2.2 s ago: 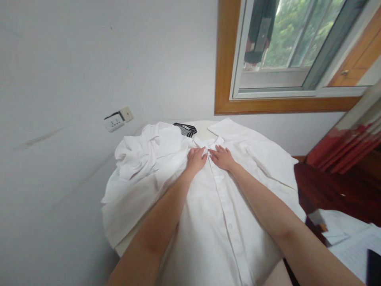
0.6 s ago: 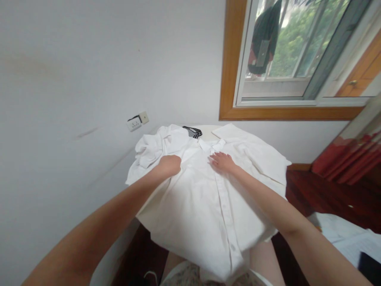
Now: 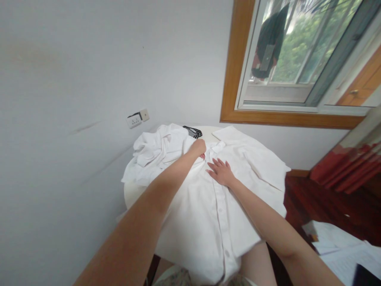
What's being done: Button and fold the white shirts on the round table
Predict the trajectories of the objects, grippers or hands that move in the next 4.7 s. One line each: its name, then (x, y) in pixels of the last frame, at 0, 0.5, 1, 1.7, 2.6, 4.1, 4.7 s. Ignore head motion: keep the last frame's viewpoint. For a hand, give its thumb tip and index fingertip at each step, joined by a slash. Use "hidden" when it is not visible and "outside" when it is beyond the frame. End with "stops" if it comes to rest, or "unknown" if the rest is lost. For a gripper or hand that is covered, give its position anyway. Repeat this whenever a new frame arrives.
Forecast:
left hand: (206, 153)/(203, 154) (195, 159)/(199, 160) (192, 161)/(197, 159) (191, 162)/(195, 156) (192, 162)/(196, 159) (193, 163)/(196, 158) (188, 172)/(194, 161)
right hand: (208, 171)/(208, 164) (204, 177)/(197, 171) (198, 178)/(194, 176) (227, 161)/(226, 160) (218, 168)/(219, 170) (241, 165)/(243, 166) (240, 164)/(240, 166)

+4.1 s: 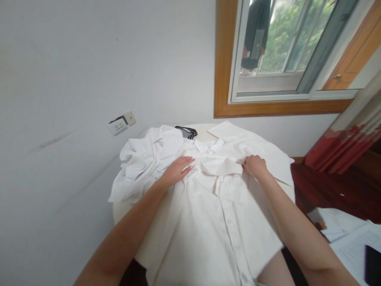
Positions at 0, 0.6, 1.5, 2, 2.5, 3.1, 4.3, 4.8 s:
left hand: (192, 168)/(195, 161) (189, 179)/(194, 165) (176, 183)/(172, 175) (182, 156)/(178, 154) (174, 141)/(169, 141) (181, 161)/(179, 151) stops
right hand: (245, 163)/(247, 164) (244, 162)/(244, 164) (232, 162)/(233, 165) (232, 163)/(234, 165) (232, 162)/(233, 164) (232, 163)/(233, 165) (237, 183)/(235, 180) (269, 191)/(266, 188)

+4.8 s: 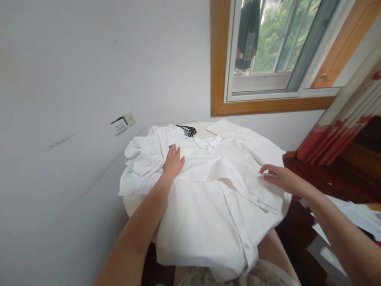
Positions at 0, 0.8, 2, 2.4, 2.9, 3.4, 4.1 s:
left hand: (183, 157)/(179, 148) (195, 183)/(200, 172) (192, 165)/(197, 159) (200, 167)/(199, 158) unknown
right hand: (263, 176)/(261, 175) (272, 176)/(268, 175) (233, 169)/(227, 166) (209, 179)/(209, 167) (228, 184)/(225, 171) (240, 187)/(236, 174) (240, 188)/(236, 174)

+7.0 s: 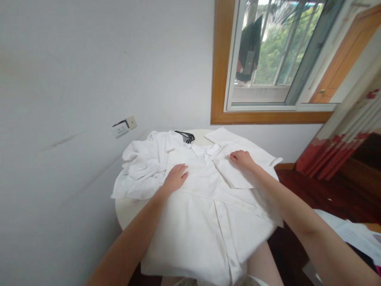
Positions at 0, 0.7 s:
right hand: (230, 156)/(231, 159) (249, 159)/(251, 163)

